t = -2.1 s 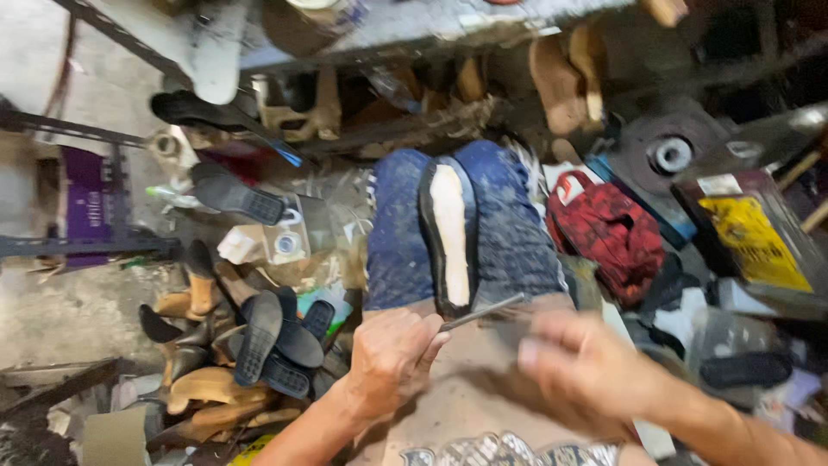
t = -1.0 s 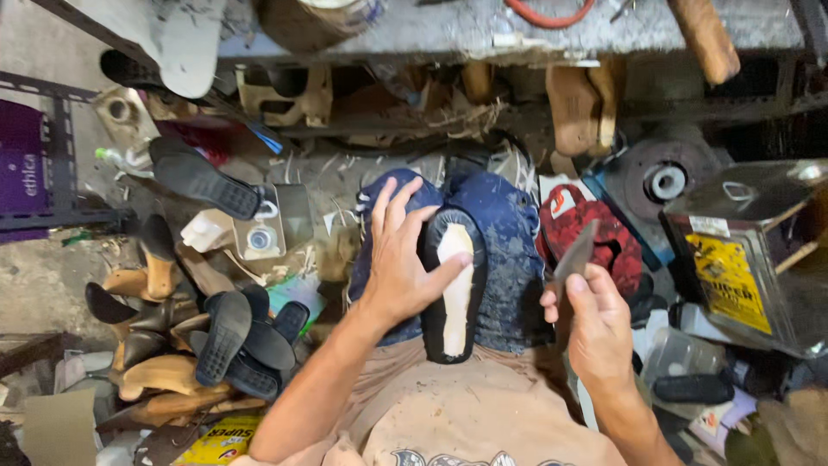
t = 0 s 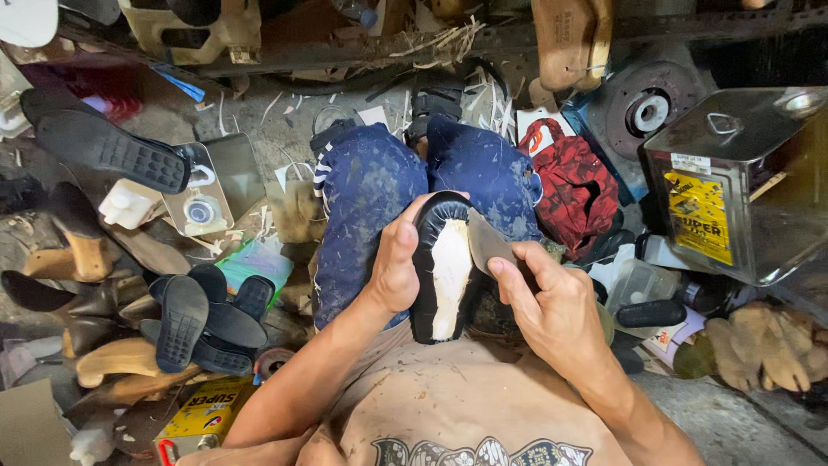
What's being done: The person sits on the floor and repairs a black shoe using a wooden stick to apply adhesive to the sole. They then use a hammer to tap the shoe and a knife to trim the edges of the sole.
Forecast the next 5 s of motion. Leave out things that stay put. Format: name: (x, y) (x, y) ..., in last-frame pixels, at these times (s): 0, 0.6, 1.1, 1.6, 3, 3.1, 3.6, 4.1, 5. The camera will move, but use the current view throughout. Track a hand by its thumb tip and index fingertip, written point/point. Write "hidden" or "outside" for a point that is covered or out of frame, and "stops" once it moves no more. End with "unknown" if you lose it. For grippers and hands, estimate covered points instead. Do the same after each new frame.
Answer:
black shoe with white insole: (444, 268) (443, 272) (452, 276) (445, 269) (436, 355) (428, 292) (435, 267) (440, 266) (444, 265)
flat steel knife: (498, 252) (498, 245) (475, 206) (475, 221) (613, 254) (568, 256) (480, 271) (470, 260) (468, 225)
left hand: (414, 225)/(469, 199) (394, 226)/(466, 210) (403, 227)/(461, 210) (374, 232)/(463, 209) (387, 374)/(418, 341) (439, 320)/(439, 299) (459, 303)/(448, 278) (462, 309)/(450, 278) (464, 310)/(453, 277)
right hand: (503, 264)/(502, 277) (500, 249)/(509, 256) (490, 220)/(506, 217) (489, 222)/(508, 203) (606, 270)/(596, 251) (574, 273)/(563, 255) (485, 283)/(480, 296) (474, 274)/(472, 294) (472, 245)/(478, 279)

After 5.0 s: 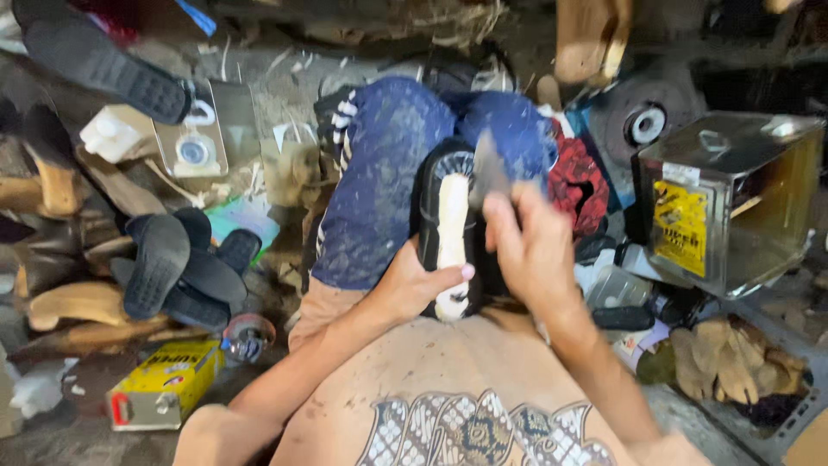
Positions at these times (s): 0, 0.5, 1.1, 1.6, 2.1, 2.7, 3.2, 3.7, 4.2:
black shoe with white insole: (449, 233) (448, 233) (449, 234) (451, 234) (453, 241) (453, 244) (450, 241) (456, 234) (458, 199)
flat steel knife: (492, 179) (481, 208) (477, 187) (471, 173) (444, 164) (448, 169) (439, 182) (637, 115) outside
left hand: (469, 272)/(459, 242) (467, 270)/(458, 241) (470, 272)/(462, 239) (472, 269)/(464, 241) (466, 273)/(463, 247) (466, 274)/(462, 249) (468, 275)/(461, 249) (469, 271)/(464, 234) (451, 235)/(434, 159)
right hand: (493, 199)/(493, 234) (491, 204)/(503, 235) (499, 184)/(508, 178) (502, 183)/(517, 178) (484, 174)/(501, 163) (485, 172)/(501, 157) (481, 183)/(490, 170) (637, 149)/(637, 147) outside

